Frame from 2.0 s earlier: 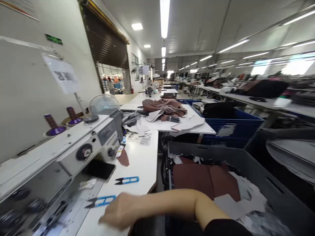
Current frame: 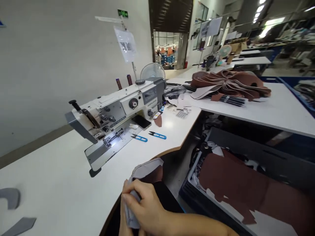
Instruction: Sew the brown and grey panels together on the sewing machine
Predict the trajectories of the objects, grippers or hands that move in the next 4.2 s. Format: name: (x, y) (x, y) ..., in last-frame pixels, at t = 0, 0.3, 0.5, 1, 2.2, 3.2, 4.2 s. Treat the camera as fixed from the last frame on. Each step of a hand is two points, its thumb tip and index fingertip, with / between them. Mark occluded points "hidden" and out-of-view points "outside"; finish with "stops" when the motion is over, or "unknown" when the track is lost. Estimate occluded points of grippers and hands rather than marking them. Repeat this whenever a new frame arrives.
brown and grey fabric panel: (144, 180) (135, 174) (121, 170) (134, 200) (137, 178) (138, 180) (140, 184)
blue thread snips: (158, 136) (158, 136) (158, 136) (158, 136) (142, 178) (145, 180) (146, 181)
left hand: (137, 210)/(124, 189) (142, 189)/(134, 171) unknown
right hand: (126, 196)/(124, 198) (103, 192)/(106, 194) (75, 194)/(86, 194) (110, 188)/(119, 190) (140, 174)/(137, 186) (138, 175)/(141, 188) (140, 176)/(144, 190)

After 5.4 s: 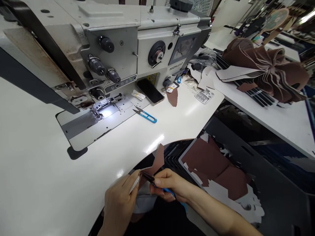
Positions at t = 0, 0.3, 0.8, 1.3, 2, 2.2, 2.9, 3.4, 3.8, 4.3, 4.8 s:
brown and grey fabric panel: (147, 182) (150, 187) (153, 189) (154, 183) (154, 182) (154, 182) (152, 181) (151, 190) (152, 191) (155, 184) (155, 184)
blue thread snips: (160, 186) (162, 179) (166, 175) (185, 207) (169, 194) (169, 194) (166, 197) (159, 180) (163, 179) (177, 201) (174, 197)
left hand: (135, 178)/(139, 171) (144, 180)/(147, 170) (144, 175)/(150, 176) (147, 173)/(150, 171) (147, 176)/(152, 173) (147, 177)/(151, 174) (146, 177)/(148, 177) (145, 181)/(150, 182) (145, 176)/(147, 185) (151, 176)/(153, 175) (149, 177)/(151, 175)
right hand: (155, 183)/(154, 194) (161, 179)/(154, 172) (151, 173)/(158, 181) (179, 196)/(168, 197) (165, 180)/(158, 198) (165, 179)/(157, 197) (161, 183)/(156, 200) (150, 183)/(152, 184) (153, 180)/(156, 184) (173, 188)/(166, 198) (168, 179)/(161, 198)

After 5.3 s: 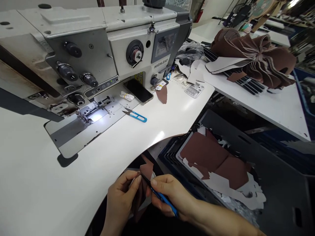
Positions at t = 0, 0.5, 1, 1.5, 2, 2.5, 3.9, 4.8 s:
brown and grey fabric panel: (144, 185) (146, 186) (138, 192) (152, 184) (151, 187) (155, 189) (148, 189) (144, 194)
blue thread snips: (159, 195) (160, 181) (157, 183) (177, 193) (171, 195) (162, 170) (169, 194) (160, 171)
left hand: (141, 176)/(140, 177) (144, 183)/(146, 183) (130, 177)/(130, 181) (145, 168)/(143, 170) (144, 170)/(144, 171) (148, 175)/(148, 175) (143, 167)/(142, 173) (133, 175)/(136, 177)
right hand: (152, 178)/(149, 195) (152, 189)/(153, 177) (146, 188)/(151, 189) (170, 184)/(163, 183) (162, 183)/(157, 195) (153, 184)/(153, 169) (160, 183)/(155, 196) (148, 188)/(149, 178)

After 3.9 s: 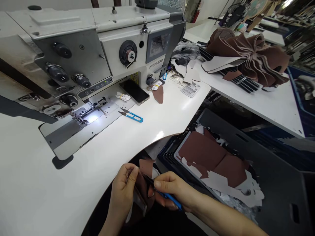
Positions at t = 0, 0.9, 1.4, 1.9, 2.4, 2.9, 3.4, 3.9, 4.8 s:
brown and grey fabric panel: (143, 189) (138, 194) (130, 203) (132, 193) (132, 198) (135, 200) (129, 194) (134, 186) (140, 192)
blue thread snips: (164, 193) (155, 171) (155, 168) (159, 179) (154, 185) (158, 173) (156, 169) (163, 163) (161, 184)
left hand: (138, 168)/(138, 173) (127, 175)/(131, 177) (136, 176)/(135, 173) (135, 171)/(135, 174) (136, 176)/(138, 179) (140, 180)/(140, 184) (127, 176)/(127, 184) (135, 162)/(136, 164) (141, 168)/(141, 168)
right hand: (154, 182)/(150, 196) (143, 188)/(144, 178) (148, 170)/(149, 171) (150, 177)/(149, 177) (146, 174)/(144, 192) (147, 188)/(140, 168) (144, 177)/(147, 173) (155, 165)/(154, 164) (152, 167)/(149, 185)

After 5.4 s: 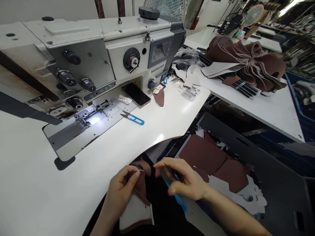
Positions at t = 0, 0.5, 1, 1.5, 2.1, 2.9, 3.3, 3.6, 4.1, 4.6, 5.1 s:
brown and grey fabric panel: (139, 197) (135, 198) (135, 196) (134, 198) (144, 193) (148, 184) stops
blue thread snips: (171, 176) (153, 175) (153, 166) (152, 170) (160, 159) (174, 188) (166, 181) (167, 181) (165, 182) stops
left hand: (139, 171)/(139, 175) (132, 172)/(135, 176) (130, 172)/(134, 177) (130, 172)/(134, 180) (143, 177)/(146, 164) (147, 164)/(149, 166) (147, 165)/(148, 168) (147, 165)/(148, 168) (147, 165)/(148, 168) (144, 166)/(146, 169) (145, 167)/(146, 171)
right hand: (164, 189)/(153, 169) (141, 185)/(143, 167) (149, 172)/(138, 169) (139, 192)/(144, 178) (151, 170)/(156, 168) (162, 173)/(160, 181) (159, 167)/(154, 181) (159, 167)/(154, 181) (160, 167)/(153, 180) (154, 169)/(150, 181) (156, 168)/(150, 181)

